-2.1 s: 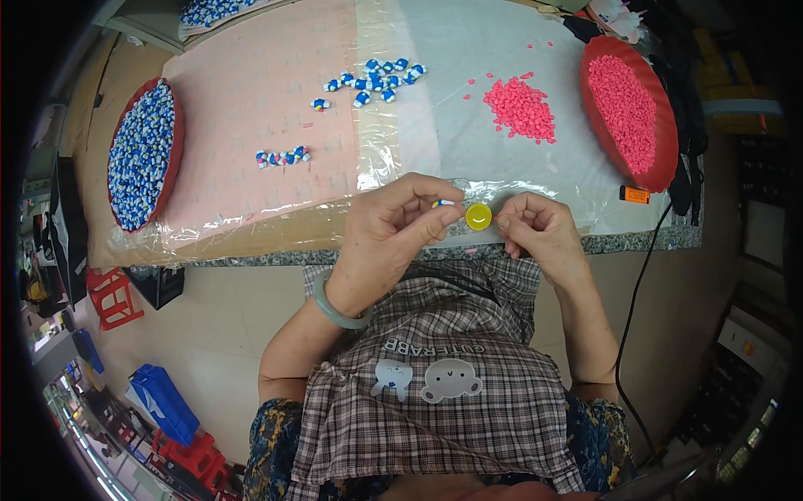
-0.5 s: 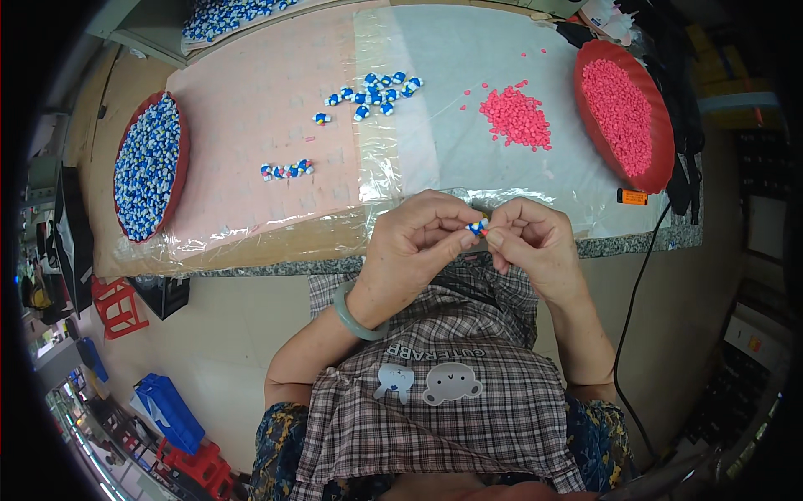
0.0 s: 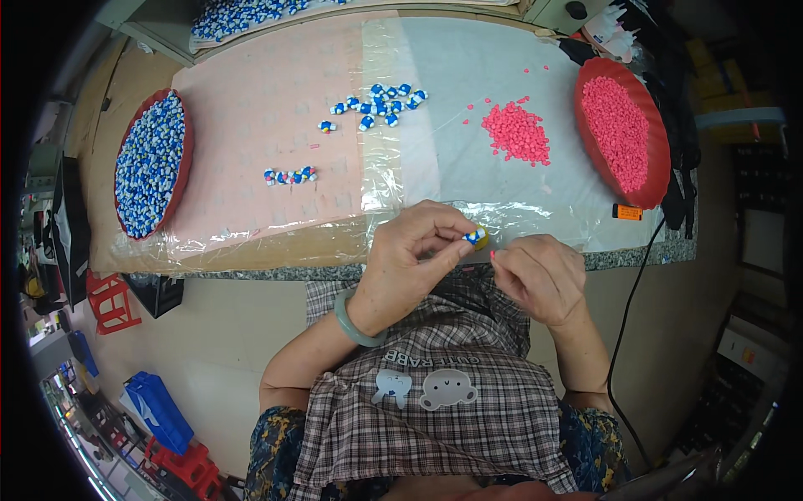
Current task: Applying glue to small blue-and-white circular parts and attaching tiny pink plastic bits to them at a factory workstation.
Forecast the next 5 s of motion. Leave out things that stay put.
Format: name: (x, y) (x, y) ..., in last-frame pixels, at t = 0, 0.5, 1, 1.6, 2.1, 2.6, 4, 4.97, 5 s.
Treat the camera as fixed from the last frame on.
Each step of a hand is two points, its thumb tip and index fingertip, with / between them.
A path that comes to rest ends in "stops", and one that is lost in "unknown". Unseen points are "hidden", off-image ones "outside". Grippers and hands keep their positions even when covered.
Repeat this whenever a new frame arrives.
small blue-and-white plastic part: (474, 235) (480, 239) (483, 247) (496, 250) (500, 256) (500, 252) hidden (456, 232) (456, 232)
tiny pink plastic bit: (493, 253) (502, 259) (510, 265) (517, 260) (523, 256) (519, 266) hidden (462, 234) (462, 234)
left hand: (464, 247)/(469, 225) (468, 250)/(476, 231) (472, 255)/(480, 239) (484, 259)/(493, 243) (489, 264)/(499, 249) (490, 264)/(499, 245) (480, 258)/(488, 243) (447, 238)/(449, 219) (450, 239)/(451, 220)
right hand: (498, 249)/(503, 255) (496, 254)/(503, 251) (518, 271)/(519, 270) (527, 268)/(525, 267) (532, 266)/(531, 256) (525, 266)/(528, 263) (489, 252)/(494, 252) (482, 233)/(479, 223) (476, 235)/(472, 226)

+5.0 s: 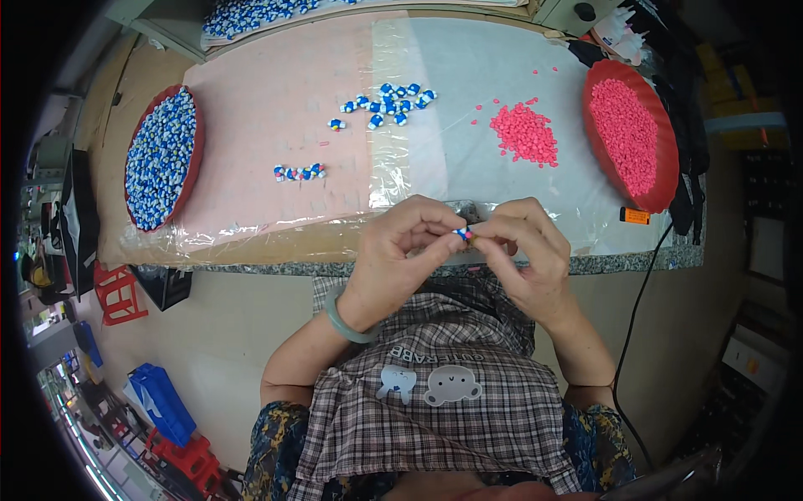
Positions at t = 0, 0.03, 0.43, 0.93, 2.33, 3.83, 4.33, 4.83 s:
small blue-and-white plastic part: (462, 233) (462, 233) (469, 238) (305, 171) (307, 190) stops
small blue-and-white plastic part: (336, 124) (336, 124) (336, 124) (336, 124) hidden (427, 238) stops
tiny pink plastic bit: hidden hidden hidden hidden hidden (540, 208) (536, 213) (504, 238)
left hand: (453, 240)/(455, 220) (455, 241)/(457, 221) (459, 242)/(463, 227) (309, 168)/(312, 154) (338, 245)/(356, 216) (423, 246)/(431, 231) (430, 251)/(437, 232) (433, 253)/(438, 233)
right hand: (487, 235)/(484, 225) (482, 237)/(478, 228) (482, 243)/(485, 231) (547, 205)/(543, 195) (570, 187)/(565, 179) (544, 209)/(535, 201) (539, 211)/(533, 209) (509, 236)/(508, 239)

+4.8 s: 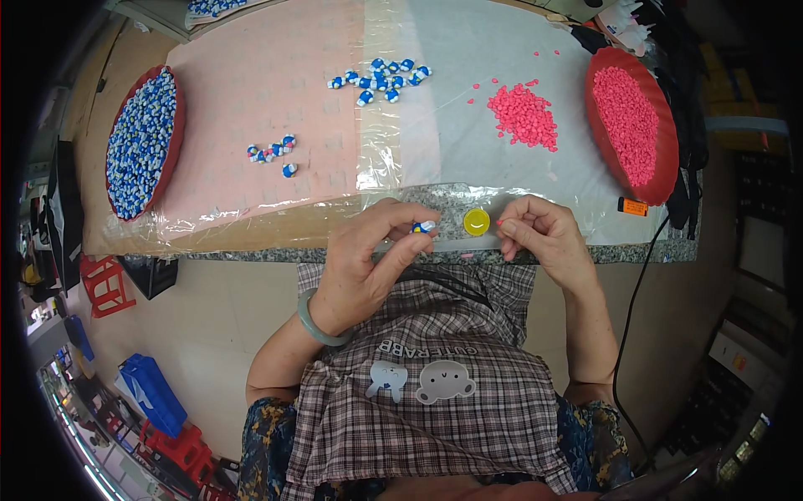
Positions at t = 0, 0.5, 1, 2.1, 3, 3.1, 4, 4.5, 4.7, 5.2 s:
small blue-and-white plastic part: (423, 227) (428, 233) (434, 230) (454, 237) (462, 235) (463, 235) hidden hidden hidden (281, 167)
small blue-and-white plastic part: (335, 83) (335, 83) (335, 83) (335, 83) (335, 83) (335, 83) (335, 83) (347, 80) (342, 99) (445, 201)
tiny pink plastic bit: (499, 223) hidden hidden hidden (488, 241) (490, 240) (507, 234) (516, 232) (512, 233) (507, 230)
left hand: (425, 238)/(430, 216) (426, 240)/(440, 221) (423, 237)/(445, 217) (445, 248)/(457, 227) (453, 247)/(461, 226) (457, 247)/(464, 225) (289, 155)/(286, 139) (340, 92)/(346, 69) (346, 104)/(348, 78) (436, 206)/(449, 188)

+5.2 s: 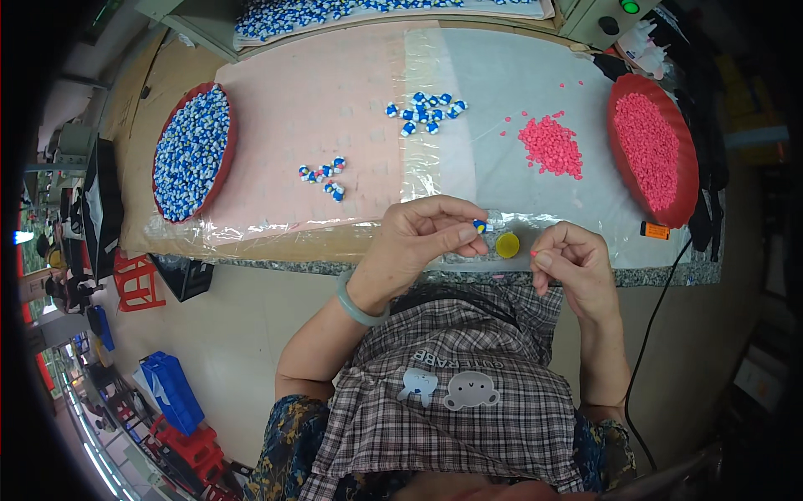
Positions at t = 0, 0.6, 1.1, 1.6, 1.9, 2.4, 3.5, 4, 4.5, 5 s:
small blue-and-white plastic part: (479, 225) (503, 237) (504, 241) (502, 244) (503, 232) (509, 233) hidden hidden (328, 168) (328, 168)
small blue-and-white plastic part: (408, 128) (408, 128) (408, 128) (408, 128) (408, 128) (408, 128) (408, 128) (403, 131) (423, 181) (460, 224)
tiny pink plastic bit: (534, 253) (510, 247) (508, 244) (507, 240) (506, 238) (513, 240) hidden hidden hidden hidden
left hand: (471, 229)/(483, 214) (492, 241)/(502, 225) (496, 251)/(500, 232) (492, 249)/(502, 232) (491, 237)/(499, 221) (500, 240)/(507, 221) (383, 148)/(391, 126) (406, 137)/(409, 125) (420, 188)/(426, 166) (456, 231)/(461, 210)
right hand: (536, 253)/(537, 252) (515, 248)/(514, 248) (513, 244)/(512, 247) (506, 245)/(512, 248) (532, 231)/(525, 235) (521, 235)/(520, 217) (587, 186)/(592, 183) (591, 191)/(591, 185) (584, 192)/(587, 186) (583, 198)/(586, 193)

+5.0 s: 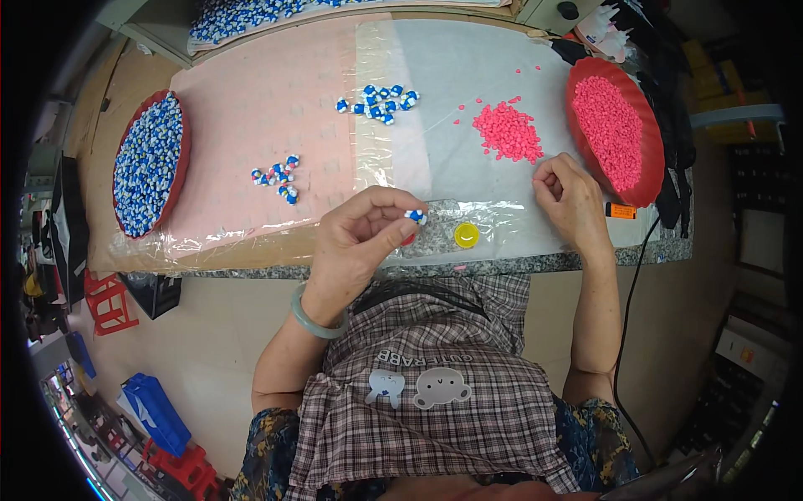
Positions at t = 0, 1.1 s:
small blue-and-white plastic part: (415, 217) (472, 257)
left hand: (412, 225)/(416, 202) (468, 257)/(469, 251)
right hand: (544, 183)/(547, 178) (481, 254)/(485, 243)

